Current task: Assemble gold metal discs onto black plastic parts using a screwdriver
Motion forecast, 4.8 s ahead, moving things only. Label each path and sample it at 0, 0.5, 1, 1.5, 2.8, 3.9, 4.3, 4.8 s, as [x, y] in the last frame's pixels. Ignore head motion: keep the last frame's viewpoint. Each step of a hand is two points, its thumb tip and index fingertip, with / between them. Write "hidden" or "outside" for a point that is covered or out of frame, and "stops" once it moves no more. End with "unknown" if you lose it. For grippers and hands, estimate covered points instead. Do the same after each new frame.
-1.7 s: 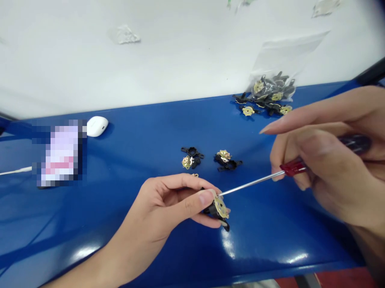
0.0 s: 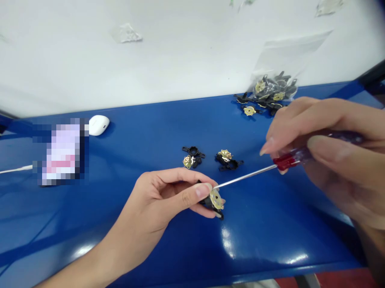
red-handled screwdriver: [274, 166] [261, 157] [264, 148] [260, 149] [247, 198] [244, 197] stops
black plastic part with gold disc: [215, 199] [207, 186] [206, 179] [207, 181] [204, 173] [214, 183] [235, 177] [237, 183]
left hand: [215, 185]/[218, 188] [203, 177]/[208, 169] [208, 187]/[213, 185] [210, 191]/[211, 205] [205, 178]/[215, 156] [219, 189]/[220, 171] [204, 172]/[202, 163] [197, 168]/[199, 162]
right hand: [294, 138]/[271, 152] [269, 157]/[268, 133] [273, 152]/[275, 138] [259, 148]/[258, 145] [245, 207]/[250, 202] [217, 209]/[221, 185] [235, 190]/[234, 183] [236, 192]/[236, 187]

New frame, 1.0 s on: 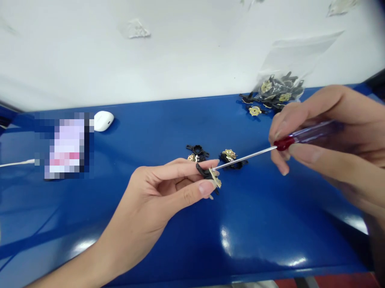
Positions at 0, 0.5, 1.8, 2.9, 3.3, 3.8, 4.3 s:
red-handled screwdriver: [273, 147] [269, 148] [251, 198] [248, 197] stops
black plastic part with gold disc: [211, 178] [212, 179] [210, 171] [220, 181] [240, 177] [242, 183] [241, 186]
left hand: [215, 185]/[220, 183] [217, 188]/[217, 203] [212, 176]/[223, 154] [226, 187]/[227, 170] [211, 170]/[209, 161] [203, 166]/[205, 160] [197, 159]/[199, 158]
right hand: [283, 151]/[286, 137] [268, 147]/[266, 144] [249, 207]/[254, 202] [224, 207]/[228, 184] [240, 189]/[240, 183] [241, 192]/[240, 186] [241, 194]/[240, 187]

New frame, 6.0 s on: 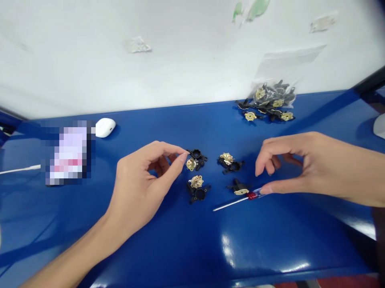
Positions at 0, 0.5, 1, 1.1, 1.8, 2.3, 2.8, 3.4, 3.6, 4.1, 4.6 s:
red-handled screwdriver: [246, 198] [248, 208] [248, 210] [247, 210] [245, 213] stops
black plastic part: hidden hidden hidden hidden hidden [185, 192] [186, 192] [173, 189] stops
left hand: [185, 158]/[187, 160] [185, 159]/[186, 159] [196, 185]/[193, 180] [197, 197]/[195, 185] [197, 204]/[194, 190] [187, 196]/[194, 195] [188, 197]/[193, 198] [175, 192]/[176, 197] stops
right hand: [257, 192]/[261, 178] [261, 212]/[266, 204] [265, 209]/[269, 209] [265, 210]/[270, 208] [225, 191]/[231, 186] [199, 177]/[199, 183] [200, 180]/[194, 190] [198, 180]/[196, 189] [196, 182]/[194, 191] [202, 184]/[193, 192] [200, 179]/[191, 187]

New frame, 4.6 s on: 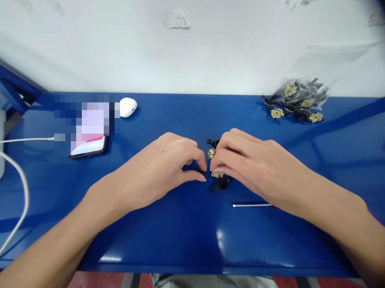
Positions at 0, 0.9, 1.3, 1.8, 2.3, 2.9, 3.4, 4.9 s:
black plastic part: [203, 173] [226, 152] [228, 152] [232, 154] [233, 154] [238, 160] [244, 165] [236, 154]
gold metal disc: hidden [245, 145] [245, 150] [246, 154] [242, 157] [243, 165] hidden hidden
left hand: [202, 176]/[204, 179] [231, 169]/[237, 153] [232, 164]/[237, 151] [228, 161]/[234, 148] [231, 163]/[231, 154] [244, 167]/[242, 154] [250, 178]/[254, 159] [240, 149]/[238, 148]
right hand: [230, 165]/[219, 172] [244, 147]/[240, 147] [245, 154]/[250, 153] [249, 161]/[255, 157] [249, 163]/[254, 163] [247, 169]/[251, 170] [242, 179]/[252, 163] [237, 169]/[238, 147]

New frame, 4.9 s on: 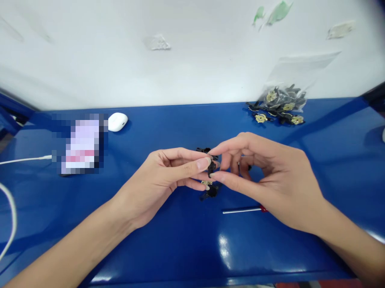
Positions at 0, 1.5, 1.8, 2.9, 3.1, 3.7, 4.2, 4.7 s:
black plastic part: [212, 167] [214, 167] [215, 165] [214, 164] [213, 163] [196, 150] stops
left hand: [216, 162]/[214, 161] [217, 164]/[222, 163] [217, 164]/[223, 165] [214, 163]/[219, 163] [215, 162]/[217, 162] [198, 145]/[199, 148] stops
right hand: [213, 182]/[212, 160] [224, 163]/[209, 159] [215, 173]/[208, 162] [219, 168]/[206, 159] [219, 167]/[205, 157] [217, 172]/[212, 175] stops

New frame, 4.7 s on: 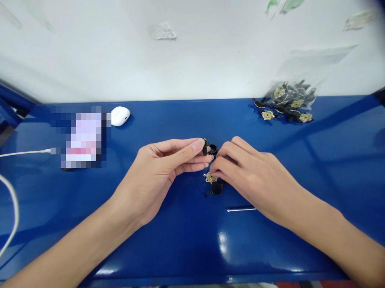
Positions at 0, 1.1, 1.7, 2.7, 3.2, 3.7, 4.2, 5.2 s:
black plastic part: [205, 147] [204, 148] [204, 148] [205, 148] [215, 158] [217, 158] [220, 160] [224, 192]
left hand: [206, 141]/[207, 144] [204, 141]/[206, 145] [205, 142]/[207, 145] [206, 141]/[207, 144] [219, 155]/[219, 155] [219, 159]/[220, 154] [223, 158]/[223, 155] [233, 208]/[225, 188]
right hand: [225, 167]/[219, 174] [220, 168]/[221, 171] [221, 171]/[220, 174] [221, 169]/[220, 173] [229, 158]/[227, 165] [228, 159]/[226, 166] [229, 162]/[230, 168] [231, 189]/[240, 203]

